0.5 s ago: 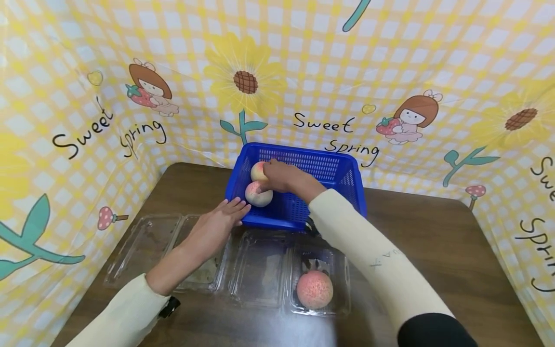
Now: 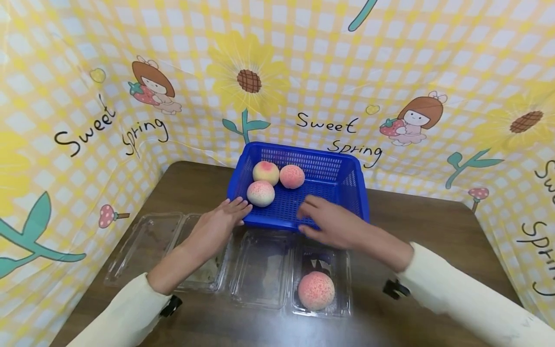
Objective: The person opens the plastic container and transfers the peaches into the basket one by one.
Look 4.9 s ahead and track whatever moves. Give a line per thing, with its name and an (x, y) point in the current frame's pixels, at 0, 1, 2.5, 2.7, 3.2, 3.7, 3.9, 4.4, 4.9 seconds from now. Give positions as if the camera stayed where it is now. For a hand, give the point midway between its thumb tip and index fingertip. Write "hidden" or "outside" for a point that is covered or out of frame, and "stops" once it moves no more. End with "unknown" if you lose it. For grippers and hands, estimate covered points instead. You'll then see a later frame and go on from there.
speckled pink peach: (316, 290) (316, 290) (323, 278) (326, 273) (329, 254) (327, 233) (325, 221) (317, 204) (307, 189)
right hand: (288, 223) (305, 292) (311, 278) (313, 272) (316, 253) (314, 232) (313, 221) (305, 205) (295, 189)

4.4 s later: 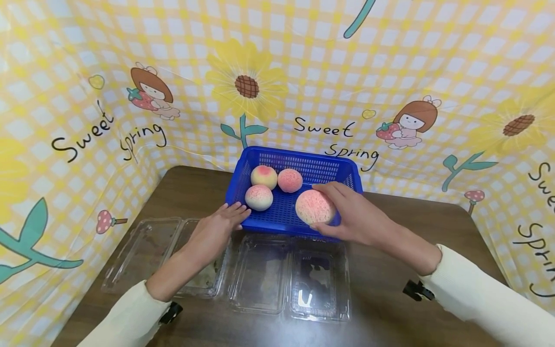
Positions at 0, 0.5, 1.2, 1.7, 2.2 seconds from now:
speckled pink peach: (315, 207) (305, 192) (295, 179) (290, 180) hidden
right hand: (303, 208) (293, 192) (284, 179) (276, 181) unknown

